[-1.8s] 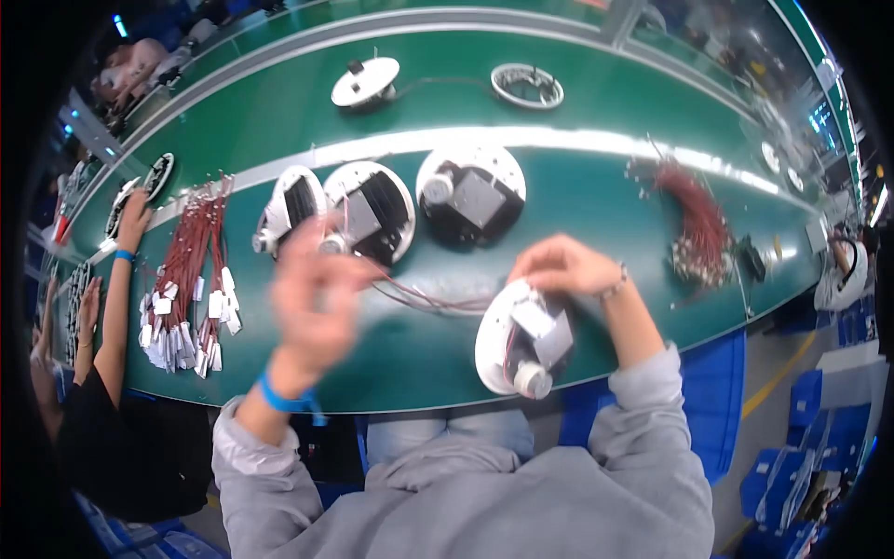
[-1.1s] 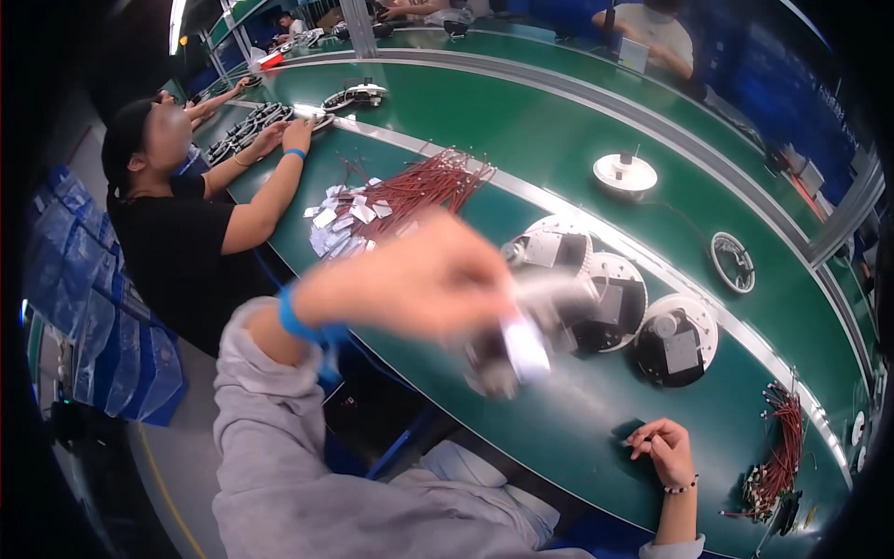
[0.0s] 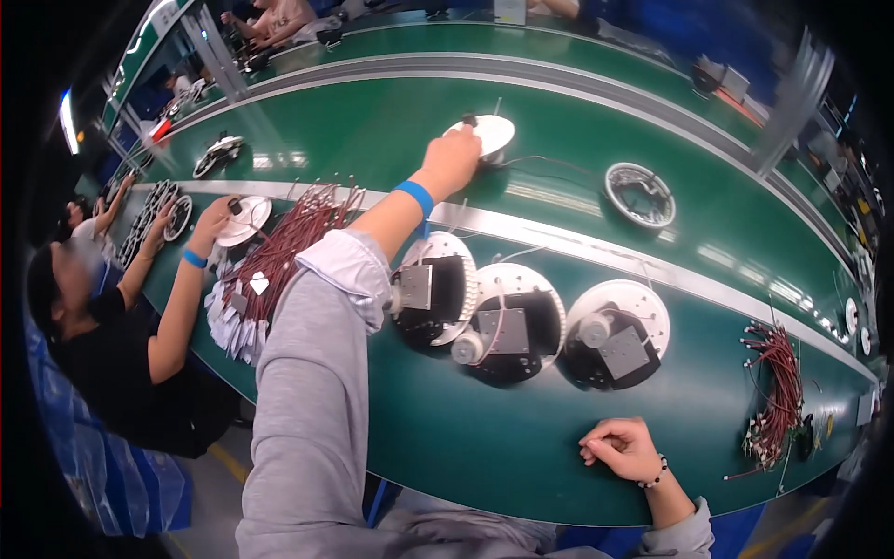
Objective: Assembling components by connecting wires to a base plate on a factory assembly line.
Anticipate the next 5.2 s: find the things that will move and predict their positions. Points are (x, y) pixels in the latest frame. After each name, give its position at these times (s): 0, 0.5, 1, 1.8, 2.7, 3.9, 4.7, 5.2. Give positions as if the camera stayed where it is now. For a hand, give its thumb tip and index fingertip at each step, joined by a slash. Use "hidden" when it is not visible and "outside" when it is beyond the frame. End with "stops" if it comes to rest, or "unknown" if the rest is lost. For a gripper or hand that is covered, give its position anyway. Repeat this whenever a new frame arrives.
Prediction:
round white base plate with black motor assembly: (479, 140) (510, 101) (593, 434) (584, 463) (570, 484) (576, 482) (564, 453) (566, 451)
left hand: (471, 159)/(472, 145) (498, 117)/(491, 116) (560, 473)/(563, 460) (527, 463)/(533, 452) (620, 478)/(633, 472) (641, 466)/(674, 436) (597, 439)/(591, 419) (593, 421)/(602, 424)
right hand: (593, 440)/(588, 443) (628, 416)/(613, 400) (638, 489)/(637, 412) (683, 506)/(669, 484) (639, 481)/(620, 444) (669, 492)/(675, 476) (624, 464)/(628, 468) (613, 455)/(620, 457)

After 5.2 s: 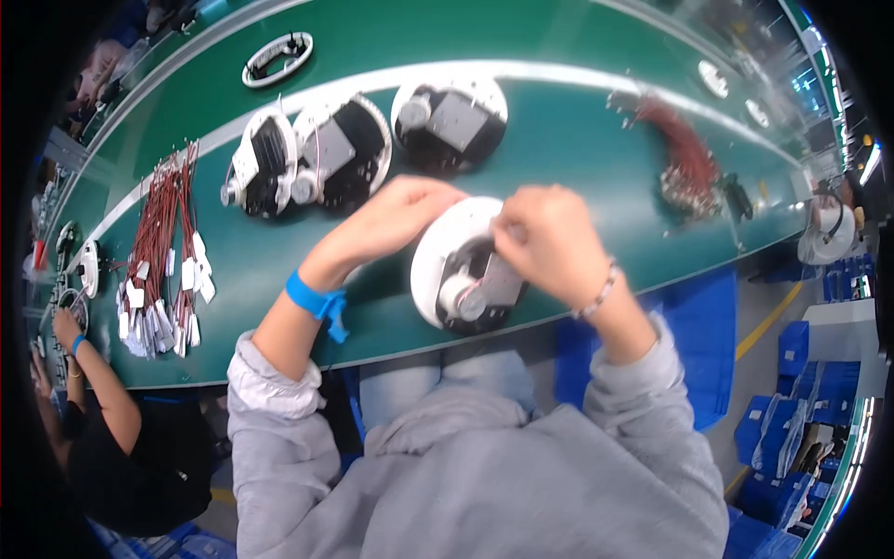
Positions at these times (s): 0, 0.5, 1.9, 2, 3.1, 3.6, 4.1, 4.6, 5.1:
round white base plate with black motor assembly: (471, 266) (473, 279) (489, 230) (488, 229) (491, 222) stops
red wire with white tag: hidden hidden (187, 242) (188, 243) hidden hidden (436, 212) (543, 310) (576, 318)
red wire with small green circuit board: hidden hidden hidden hidden (686, 160) (722, 187) (612, 143) (623, 233) (582, 315)
left hand: (456, 198)/(475, 205) (468, 246)/(476, 238) (198, 223)/(185, 223) (200, 228)/(187, 228) (56, 298)/(60, 295) unknown
right hand: (504, 228)/(511, 227) (489, 235)/(493, 235) (534, 180)/(525, 172) (535, 177)/(527, 168) (702, 164)/(699, 152) (715, 155)/(716, 155) (616, 154)/(593, 164) (612, 230)/(573, 182) (631, 222)/(579, 205)

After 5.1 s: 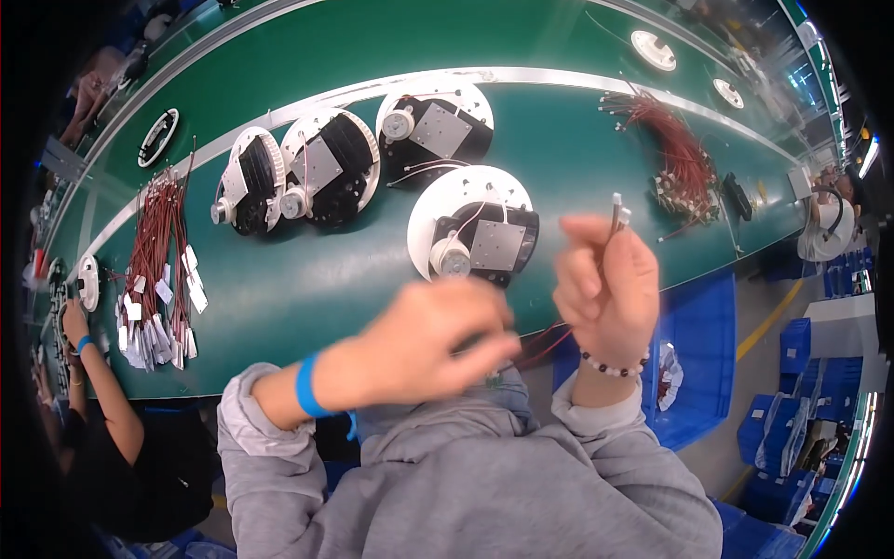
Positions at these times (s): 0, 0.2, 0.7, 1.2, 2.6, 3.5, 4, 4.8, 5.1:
round white base plate with black motor assembly: (474, 229) (474, 229) (451, 273) (452, 280) (453, 281) (464, 278) (466, 275) (486, 287) (467, 287)
red wire with white tag: (559, 335) (575, 298) (495, 190) (494, 206) (446, 213) (458, 228) (462, 230) (392, 224) (373, 244)
red wire with small green circuit board: (566, 333) (569, 310) (498, 192) (498, 208) (450, 215) (461, 231) (466, 233) (392, 228) (380, 246)
left hand: (496, 328)/(491, 321) (439, 171)/(456, 156) (423, 202)/(450, 183) (439, 219)/(442, 221) (437, 210)/(455, 224) (437, 204)/(448, 220) (436, 206)/(448, 219) (287, 207)/(295, 200) (243, 234)/(245, 217)
right hand: (620, 229)/(561, 212) (584, 177)/(565, 163) (496, 193)/(489, 202) (505, 212)/(504, 201) (456, 208)/(460, 202) (461, 227)/(463, 226) (473, 224)/(460, 217) (472, 211)/(481, 226) (479, 220)/(468, 217)

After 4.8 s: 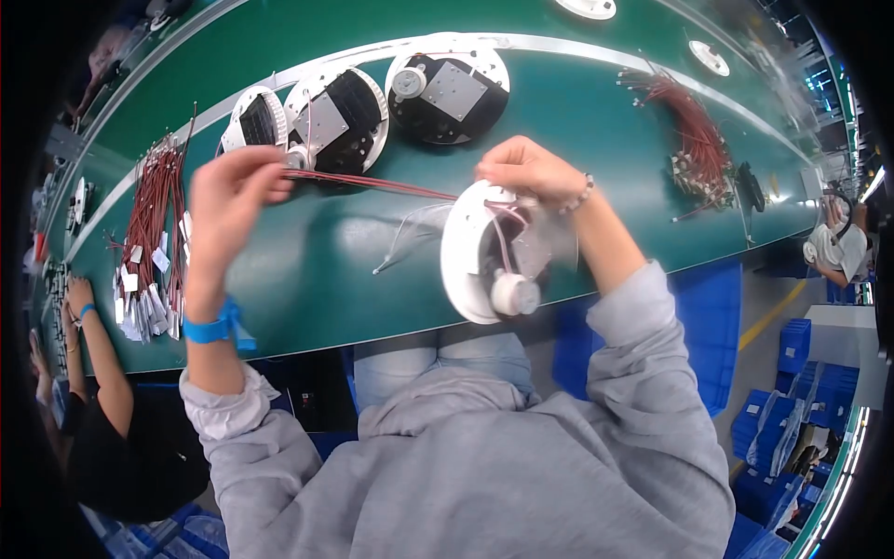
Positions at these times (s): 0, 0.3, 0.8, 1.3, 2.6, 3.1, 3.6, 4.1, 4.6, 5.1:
round white base plate with black motor assembly: (496, 253) (477, 251) (438, 286) (114, 256) hidden (77, 230) stops
round white base plate with black motor assembly: (585, 6) (585, 6) (585, 6) (585, 6) outside (517, 167) (505, 233) (568, 246) (584, 263) (627, 300)
red wire with white tag: (398, 186) (378, 207) (488, 201) hidden hidden hidden hidden hidden hidden hidden
red wire with small green circuit board: (398, 190) (385, 209) (340, 216) hidden hidden hidden hidden hidden hidden hidden
left hand: (288, 168)/(297, 160) (242, 195)/(245, 179) (474, 210)/(448, 222) (100, 256)/(96, 270) unknown
right hand: (482, 176)/(491, 192) (489, 185)/(478, 182) (499, 194)/(497, 198) (464, 235)/(458, 247) (535, 15)/(544, 6) (499, 253)/(493, 213) (509, 199)/(500, 160) (417, 178)/(419, 165) (463, 107)/(450, 141) (415, 155)/(407, 141)

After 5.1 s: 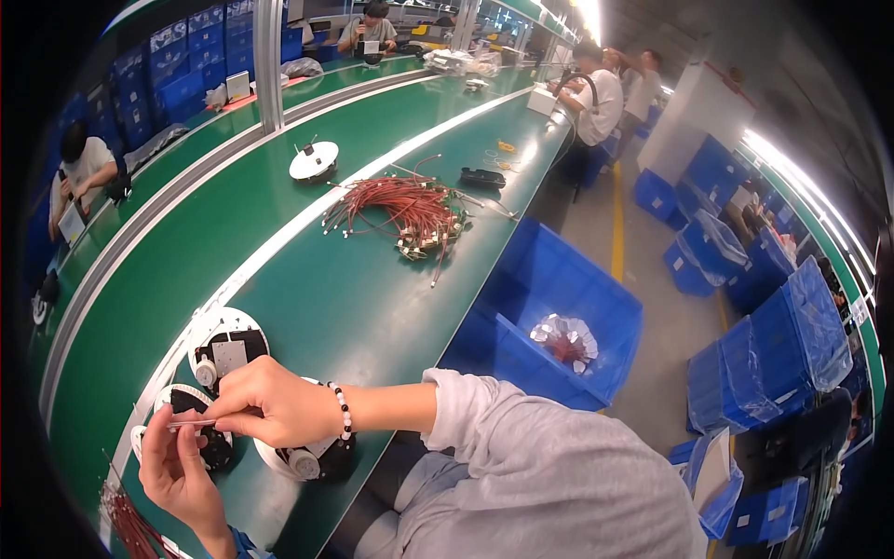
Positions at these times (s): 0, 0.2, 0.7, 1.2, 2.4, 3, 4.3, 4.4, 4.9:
round white base plate with black motor assembly: (304, 439) (302, 442) (290, 430) (292, 432) (306, 442) (313, 441) (306, 457) (298, 464) (284, 487)
left hand: (181, 427)/(161, 396) (187, 434)/(178, 410) (277, 411)/(273, 397) (278, 409)/(276, 397) (286, 421)/(288, 407) (207, 457)/(218, 467) (273, 442)/(277, 446) (264, 450)/(270, 455) (246, 477)/(258, 479)
right hand: (225, 430)/(217, 425) (218, 436)/(212, 429) (308, 376)/(298, 373) (308, 384)/(306, 381) (288, 414)/(295, 408) (277, 379)/(290, 408) (269, 389)/(287, 410) (272, 385)/(290, 407) (298, 326)/(301, 318)

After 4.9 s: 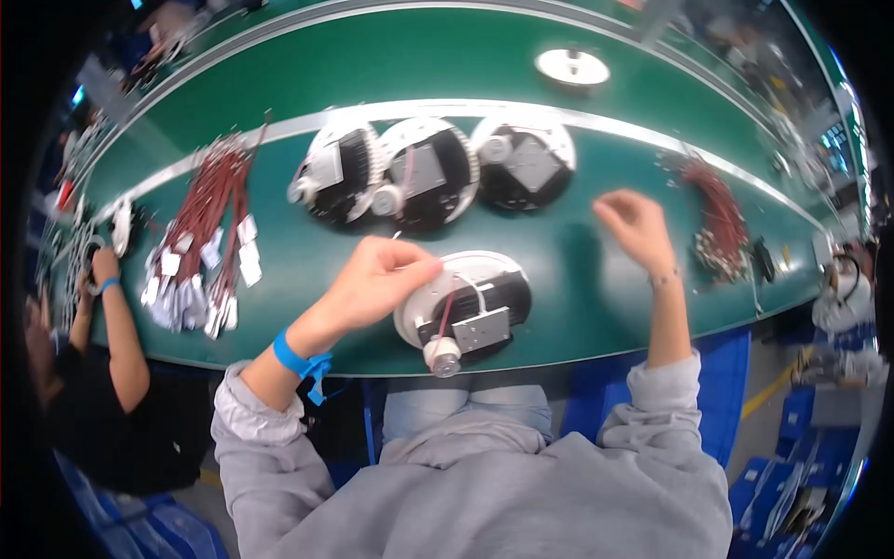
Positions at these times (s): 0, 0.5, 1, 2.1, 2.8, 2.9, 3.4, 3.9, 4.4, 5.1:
round white base plate with black motor assembly: (462, 307) (458, 276) stops
red wire with white tag: hidden hidden (212, 217) (149, 141) (154, 123) (167, 115) (219, 121) (268, 102) (203, 42) (633, 240)
red wire with small green circuit board: hidden hidden hidden hidden hidden hidden hidden hidden (720, 209) (689, 215)
left hand: (437, 263)/(439, 274) (427, 224)/(426, 207) (219, 199)/(212, 186) (150, 146)/(149, 162) (120, 140)/(126, 128) (124, 133)/(130, 120) (172, 107)/(184, 91) (173, 94)/(187, 77) (235, 66)/(264, 70) (694, 220)/(685, 226)
right hand: (598, 207)/(601, 204) (696, 199)/(697, 198) (750, 177)/(746, 167) (790, 173)/(792, 168) (802, 163)/(800, 170) (811, 167)/(810, 174) (785, 222)/(783, 226) (741, 193)/(739, 194) (742, 191)/(739, 194) (724, 222)/(717, 210)

